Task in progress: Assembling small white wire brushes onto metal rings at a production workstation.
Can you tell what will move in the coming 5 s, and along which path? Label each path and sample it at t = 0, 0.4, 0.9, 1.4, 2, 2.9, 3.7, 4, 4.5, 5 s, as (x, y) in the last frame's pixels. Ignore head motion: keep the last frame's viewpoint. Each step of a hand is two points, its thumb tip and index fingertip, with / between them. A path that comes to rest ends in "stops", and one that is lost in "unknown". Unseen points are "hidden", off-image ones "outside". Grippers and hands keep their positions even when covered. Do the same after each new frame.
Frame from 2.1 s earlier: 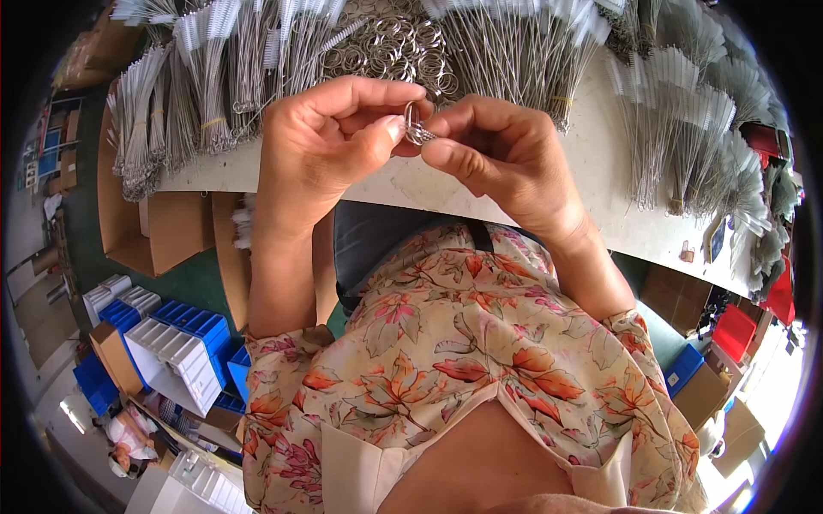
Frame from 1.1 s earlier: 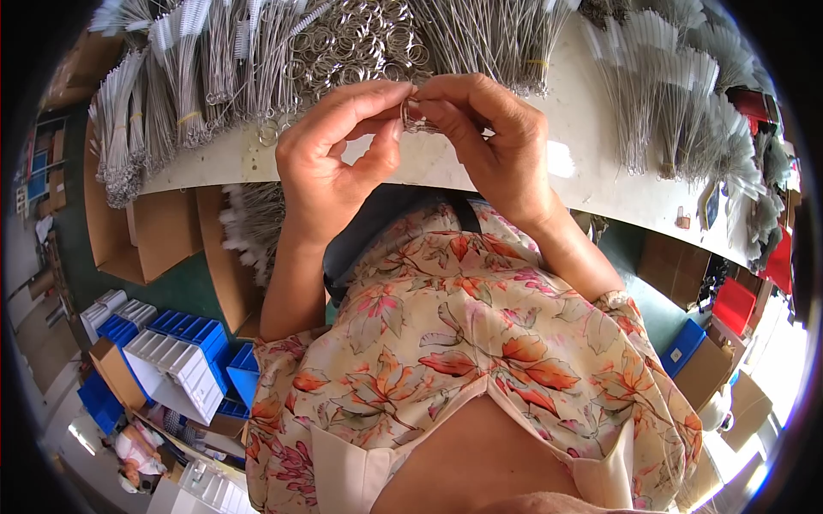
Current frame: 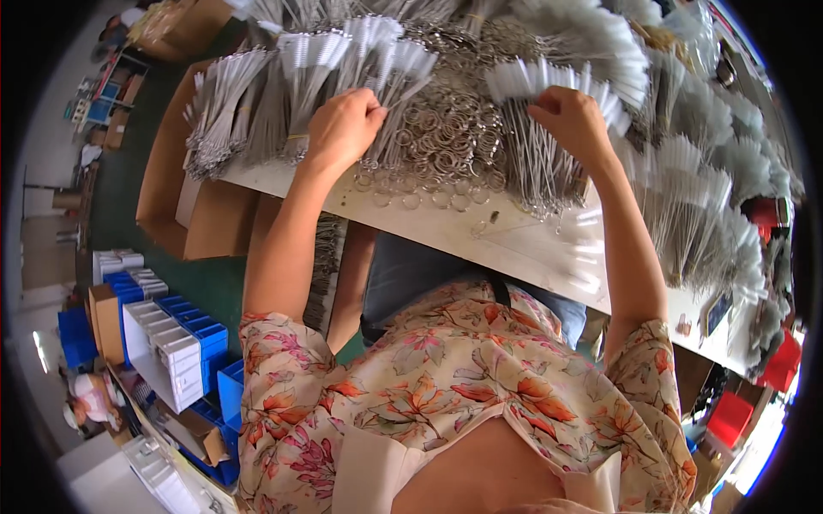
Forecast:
metal ring with white wire brushes: (553, 244) (553, 244) (553, 244) (553, 244) (553, 244) (553, 244) (553, 244) (533, 241) (480, 235) (507, 255)
bunch of small white wire brushes: hidden hidden hidden hidden hidden (540, 269) (557, 276) (667, 346) (490, 256) (545, 243)
left hand: (381, 111)/(369, 111) (360, 114)/(358, 122) (258, 111)/(255, 114) (237, 109)/(233, 115) (264, 83)/(278, 79) (575, 224)/(579, 215) (553, 274)/(557, 246) (464, 230)/(454, 222) (464, 221)/(479, 213) (490, 235)/(513, 203)
right hand: (534, 109)/(542, 103) (689, 147)/(679, 145) (640, 186)/(644, 183) (732, 210)/(723, 207) (727, 236)/(731, 241) (605, 178)/(582, 170) (566, 274)/(554, 274) (635, 308)/(634, 301) (504, 260)/(503, 252) (550, 253)/(533, 256)

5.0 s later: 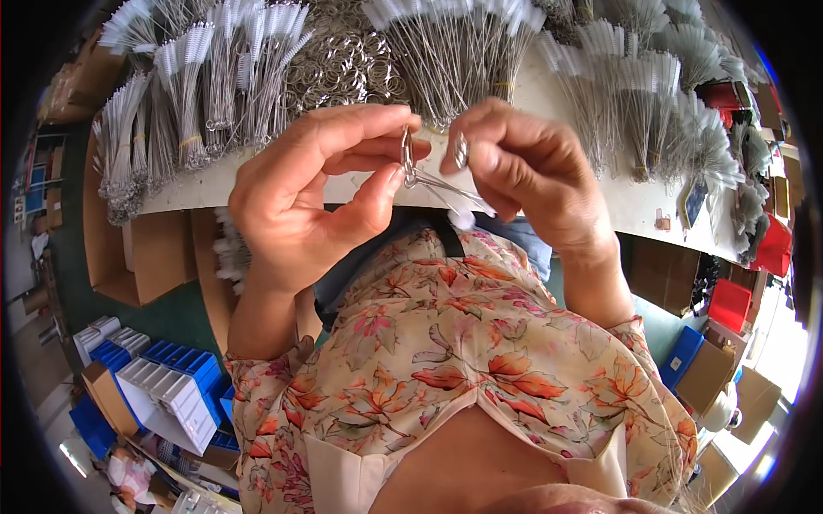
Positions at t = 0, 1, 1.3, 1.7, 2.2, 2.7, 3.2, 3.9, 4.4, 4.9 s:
metal ring with white wire brushes: (435, 186) (396, 150) (390, 154) (339, 172) (214, 246) (242, 261) hidden hidden hidden hidden
bunch of small white wire brushes: (463, 154) (418, 129) (396, 136) (332, 181) (206, 262) (240, 262) hidden hidden hidden hidden
left hand: (388, 164)/(404, 117) (370, 101)/(393, 96) (354, 119)/(379, 95) (270, 128)/(311, 125) (191, 217)/(204, 215) (272, 259)/(269, 256) (250, 253)/(263, 234) outside outside/(203, 1) outside/(176, 2)
right hand: (471, 165)/(453, 176) (434, 128)/(427, 117) (413, 138)/(407, 126) (360, 176)/(356, 159) (358, 187)/(349, 178) (368, 213)/(361, 206) (360, 176)/(352, 166) outside outside outside

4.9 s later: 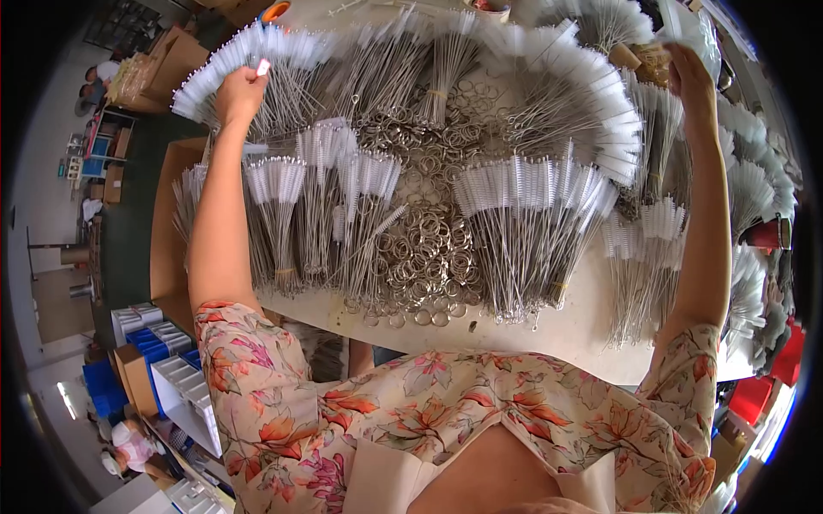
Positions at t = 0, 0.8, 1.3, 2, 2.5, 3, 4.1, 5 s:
small red and white plastic piece: (262, 67) (292, 75) (344, 67) (312, 29) (395, 70) (607, 227) (669, 358) hidden
white-bristled wire brush: hidden hidden hidden (292, 7) (360, 43) (518, 181) hidden hidden
bunch of large white wire brushes: (679, 36) (650, 103) (653, 105) (642, 102) (725, 103) (690, 234) hidden (700, 127)
left hand: (266, 72)/(258, 78) (292, 79)/(292, 68) (338, 115)/(345, 109) (300, 30)/(312, 26) (359, 62)/(410, 52) (525, 171)/(567, 193) (342, 48)/(335, 47) (297, 211)/(316, 209)
right hand: (671, 52)/(662, 48) (645, 118)/(653, 120) (646, 117)/(655, 120) (646, 111)/(653, 116) (714, 104)/(701, 99) (634, 249)/(617, 229) (677, 358)/(678, 368) (692, 135)/(699, 137)

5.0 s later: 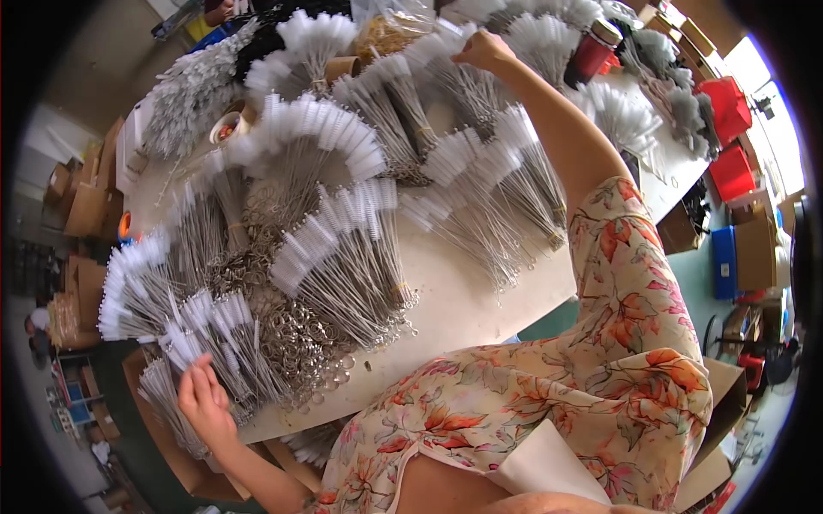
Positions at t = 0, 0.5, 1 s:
white-bristled wire brush: hidden (214, 321) (275, 308)
bunch of large white wire brushes: (458, 44) outside (276, 328)
left hand: (193, 367)/(205, 358) (228, 341)/(245, 332) (289, 277)/(283, 274)
right hand: (455, 58)/(466, 52) outside/(463, 9) (357, 230)/(339, 226)

